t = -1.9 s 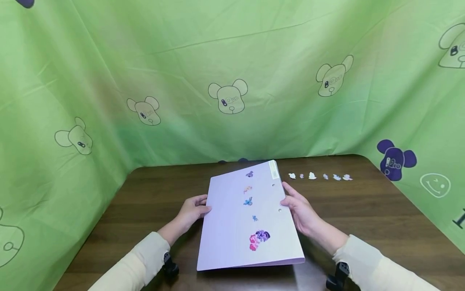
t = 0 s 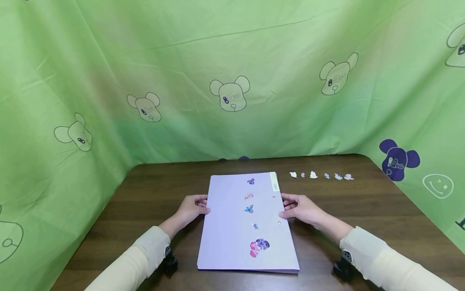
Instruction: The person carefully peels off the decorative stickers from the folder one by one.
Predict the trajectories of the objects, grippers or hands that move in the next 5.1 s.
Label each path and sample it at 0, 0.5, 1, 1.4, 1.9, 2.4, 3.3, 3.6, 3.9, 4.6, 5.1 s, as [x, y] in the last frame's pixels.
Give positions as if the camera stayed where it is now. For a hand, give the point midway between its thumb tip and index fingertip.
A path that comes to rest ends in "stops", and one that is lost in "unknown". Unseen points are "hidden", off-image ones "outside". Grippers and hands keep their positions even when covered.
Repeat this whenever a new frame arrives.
left hand: [221, 203] [222, 204] [225, 203] [233, 213] [233, 218] stops
right hand: [292, 205] [292, 206] [294, 200] [292, 192] [280, 178] [266, 179] [265, 182] stops

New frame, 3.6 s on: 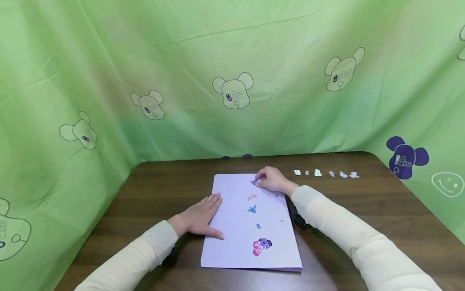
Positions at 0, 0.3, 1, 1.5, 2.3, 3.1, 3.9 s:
purple pony sticker: [254, 182] [254, 182] [255, 182] [254, 181] [257, 177] [268, 174] [292, 180]
right hand: [268, 181] [268, 181] [268, 181] [268, 182] [269, 178] [281, 174] [307, 180]

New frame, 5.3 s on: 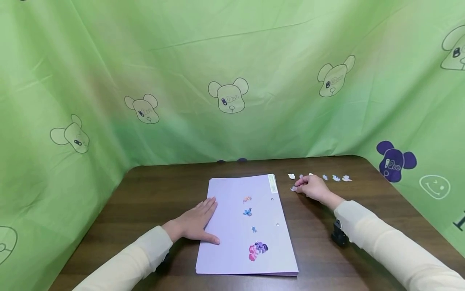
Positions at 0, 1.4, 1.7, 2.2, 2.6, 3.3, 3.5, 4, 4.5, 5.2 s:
right hand: [307, 189] [275, 187] [265, 193] [262, 197] [261, 198] [262, 199] [261, 199] [262, 200] [262, 200] [263, 196]

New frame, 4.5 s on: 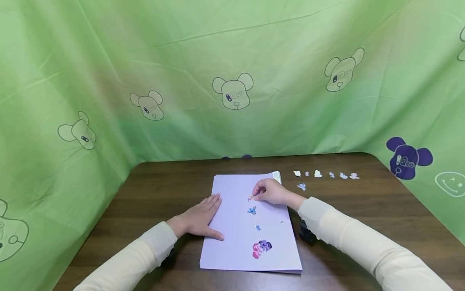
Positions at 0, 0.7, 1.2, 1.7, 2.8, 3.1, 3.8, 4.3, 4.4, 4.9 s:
orange-pink pony sticker: [251, 197] [253, 195] [255, 193] [270, 190] [307, 180] [316, 182] stops
right hand: [267, 197] [267, 193] [270, 190] [284, 186] [324, 179] [333, 181] [331, 187] stops

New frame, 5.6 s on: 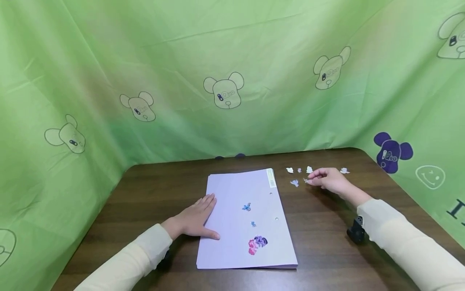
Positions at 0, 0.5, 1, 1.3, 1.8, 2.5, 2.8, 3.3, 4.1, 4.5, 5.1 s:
right hand: [320, 180] [304, 180] [282, 186] [269, 194] [262, 202] [260, 207] stops

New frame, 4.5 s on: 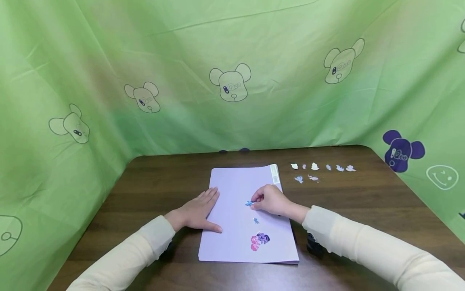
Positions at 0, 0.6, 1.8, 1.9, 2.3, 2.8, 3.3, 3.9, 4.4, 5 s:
blue winged pony sticker: [249, 203] [249, 204] [250, 198] [251, 196] [252, 194] [264, 190] [290, 185] [315, 177] [327, 177] [327, 177]
right hand: [263, 205] [263, 204] [264, 200] [265, 199] [266, 196] [279, 192] [301, 184] [332, 175] [340, 176] [340, 177]

